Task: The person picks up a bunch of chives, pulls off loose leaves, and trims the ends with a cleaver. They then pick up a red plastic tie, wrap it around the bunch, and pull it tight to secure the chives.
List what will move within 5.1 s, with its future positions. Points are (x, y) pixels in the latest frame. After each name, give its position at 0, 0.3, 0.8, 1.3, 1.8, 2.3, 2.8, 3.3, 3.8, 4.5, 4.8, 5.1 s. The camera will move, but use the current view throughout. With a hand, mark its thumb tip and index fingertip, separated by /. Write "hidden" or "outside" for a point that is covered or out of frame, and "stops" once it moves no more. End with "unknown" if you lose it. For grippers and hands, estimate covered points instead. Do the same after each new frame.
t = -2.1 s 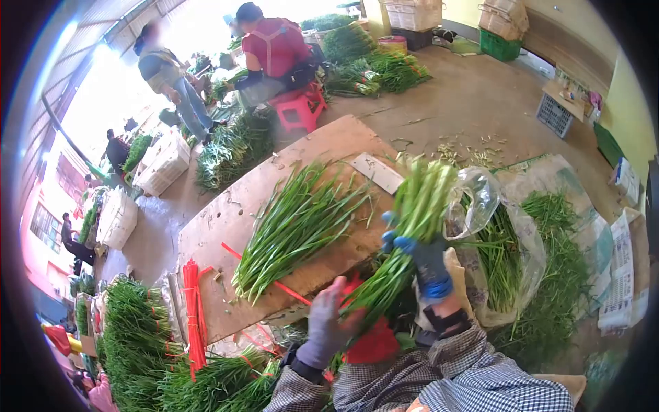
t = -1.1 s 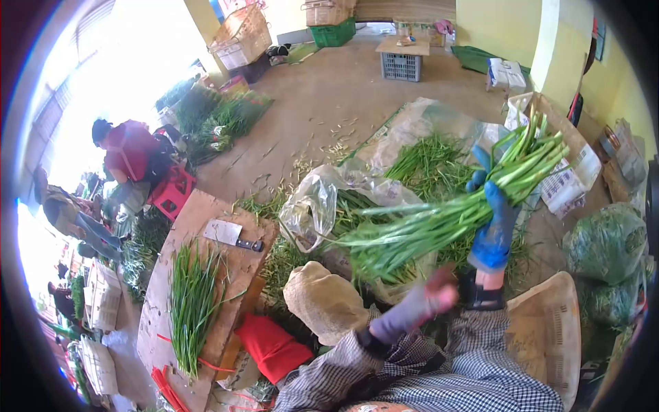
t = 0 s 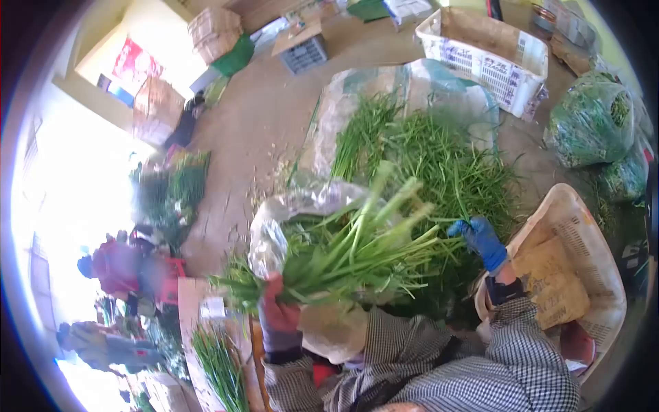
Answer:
bunch of green chives: (335, 263) (292, 288) (285, 329) (285, 344) (298, 346) (313, 347) (335, 339) (336, 339) (326, 343) (322, 346) (314, 346) (280, 353)
left hand: (275, 295)/(270, 283) (252, 322)/(250, 313) (246, 373)/(237, 364) (257, 386)/(249, 376) (263, 382)/(260, 374) (266, 381)/(269, 380) (281, 363)/(275, 352) (281, 369)/(279, 355) (297, 370)/(298, 365) (289, 369)/(290, 363) (285, 372)/(283, 361) (251, 368)/(249, 357)
right hand: (454, 227)/(451, 227) (493, 197)/(499, 187) (358, 277)/(361, 240) (337, 288)/(343, 286) (378, 257)/(380, 219) (331, 277)/(330, 277) (451, 221)/(448, 224) (391, 293)/(393, 292) (298, 292)/(289, 248) (415, 172)/(409, 153) (298, 290)/(279, 263) (284, 288)/(289, 283)

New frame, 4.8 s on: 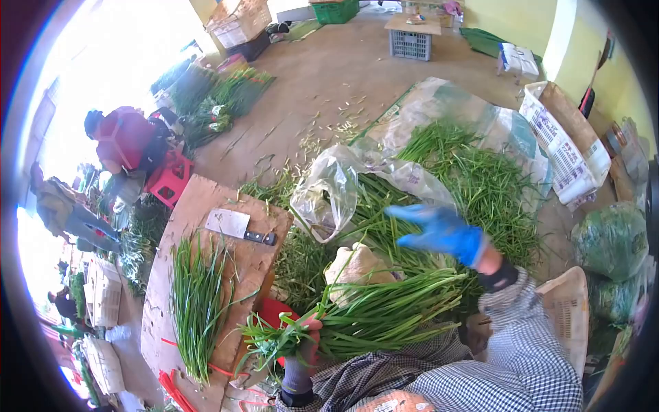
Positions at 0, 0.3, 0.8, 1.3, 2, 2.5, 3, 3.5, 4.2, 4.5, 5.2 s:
bunch of green chives: (369, 314) (339, 310) (357, 300) (369, 303) (374, 306) (370, 303) (354, 315) stops
left hand: (317, 333)/(318, 320) (287, 318)/(288, 302) (282, 303)/(281, 286) (313, 335)/(318, 329) (336, 340)/(330, 331) (328, 338)/(321, 322) (288, 342)/(288, 329) (302, 326)/(314, 320) (302, 328)/(306, 324) stops
right hand: (403, 245)/(392, 209) (375, 237)/(381, 234) (448, 276)/(445, 255) (439, 231)/(435, 229) (481, 280)/(482, 260) (390, 339)/(390, 334) (478, 280)/(478, 265) (458, 300)/(453, 301) (426, 294)/(423, 291) (460, 267)/(455, 272) (439, 284)/(438, 281)

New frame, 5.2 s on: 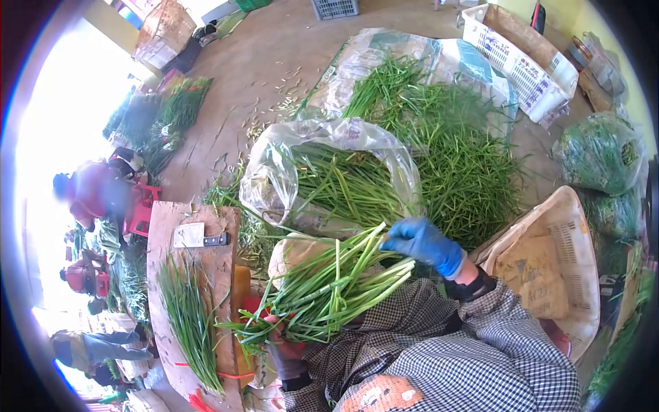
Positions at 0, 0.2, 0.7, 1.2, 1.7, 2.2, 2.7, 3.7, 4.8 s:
bunch of green chives: (324, 290) (322, 291) (322, 293) (322, 292) (320, 297) (318, 299) (325, 295) (315, 305) (325, 296)
left hand: (271, 321)/(275, 315) (273, 321)/(278, 313) (275, 321)/(278, 314) (273, 323)/(277, 314) (266, 329)/(267, 319) (273, 329)/(272, 322) (277, 328)/(275, 319) (270, 336)/(268, 322) (266, 340)/(264, 321)
right hand: (390, 241)/(390, 238) (431, 206)/(428, 206) (476, 176)/(474, 170) (395, 253)/(391, 236) (381, 246)/(368, 226) (385, 212)/(380, 218) (407, 231)/(409, 211) (358, 258)/(358, 255) (510, 156)/(508, 154)

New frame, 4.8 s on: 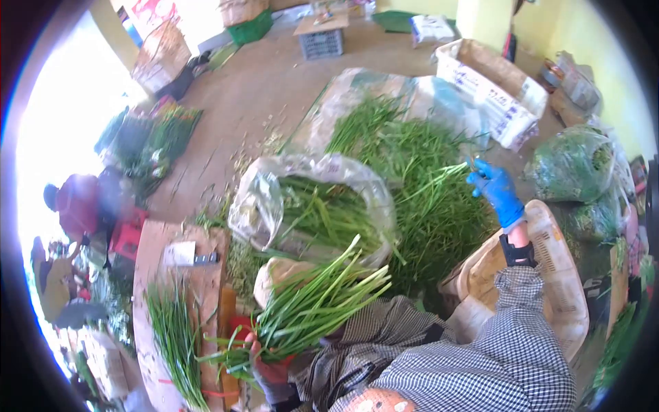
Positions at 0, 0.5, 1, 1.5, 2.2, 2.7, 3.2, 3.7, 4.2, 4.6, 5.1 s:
bunch of green chives: (309, 307) (299, 317) (296, 317) (312, 308) (294, 323) (294, 324) (300, 322) (295, 321) (296, 324) stops
left hand: (253, 347)/(251, 330) (247, 354)/(243, 340) (251, 356)/(248, 340) (264, 343)/(264, 330) (240, 359)/(239, 348) (238, 353)/(237, 341) (244, 351)/(246, 340) (238, 347)/(240, 336) (240, 348)/(241, 337) stops
right hand: (469, 174)/(468, 173) (377, 275)/(376, 269) (344, 300)/(348, 291) (389, 268)/(389, 272) (404, 260)/(401, 246) (381, 298)/(374, 292) (386, 291)/(386, 293) (384, 277)/(387, 272) (372, 316)/(377, 303) (382, 280)/(381, 273) (338, 297)/(340, 289)

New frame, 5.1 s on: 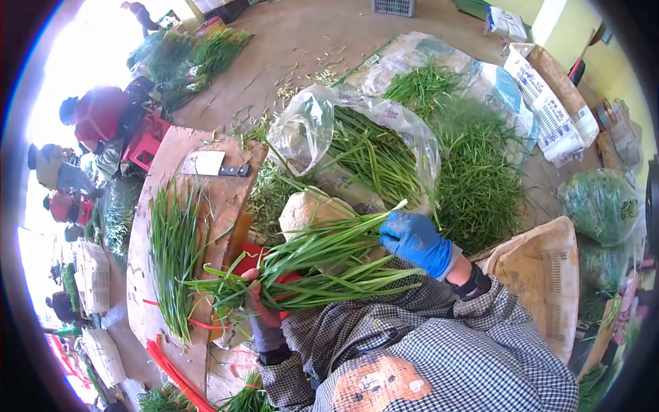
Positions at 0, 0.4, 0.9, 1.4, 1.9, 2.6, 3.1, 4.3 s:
left hand: (255, 281)/(254, 270) (253, 281)/(252, 268) (257, 288)/(254, 274) (260, 294)/(256, 279) (254, 290)/(250, 279) (244, 280)/(242, 267) (248, 277)/(246, 265) (254, 277)/(248, 264)
right hand: (382, 242)/(386, 235) (459, 179)/(456, 182) (446, 225)/(438, 225) (394, 250)/(396, 243) (471, 176)/(470, 176) (394, 244)/(397, 240) (469, 188)/(464, 190) (438, 170)/(436, 170)

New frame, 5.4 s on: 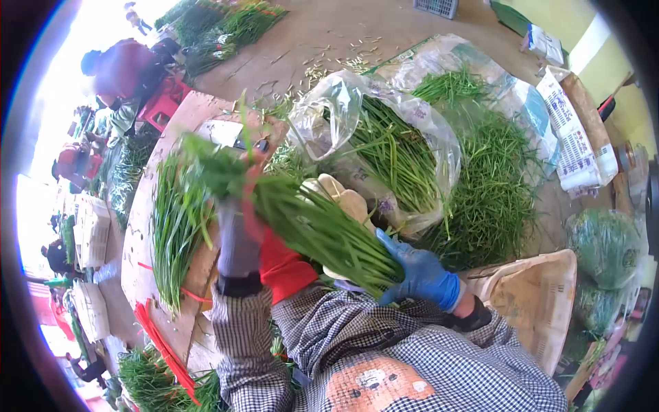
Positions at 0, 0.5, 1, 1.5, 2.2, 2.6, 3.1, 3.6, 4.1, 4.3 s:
bunch of green chives: (299, 218) (378, 154) (439, 166) (431, 160) (430, 171) (420, 171) (424, 172) (422, 171) stops
left hand: (253, 180)/(254, 164) (366, 104)/(349, 85) (438, 227)/(430, 216) (434, 214)/(426, 202) (442, 220)/(441, 221) (437, 223)/(434, 221) (437, 213)/(438, 215) stops
right hand: (381, 302)/(384, 233) (401, 244)/(399, 232) (436, 207)/(425, 204) (432, 200)/(438, 215) (441, 205)/(453, 213) (429, 206)/(439, 211) (442, 205)/(447, 211) (440, 206)/(444, 216) (440, 207)/(440, 213) (435, 218)/(441, 222)

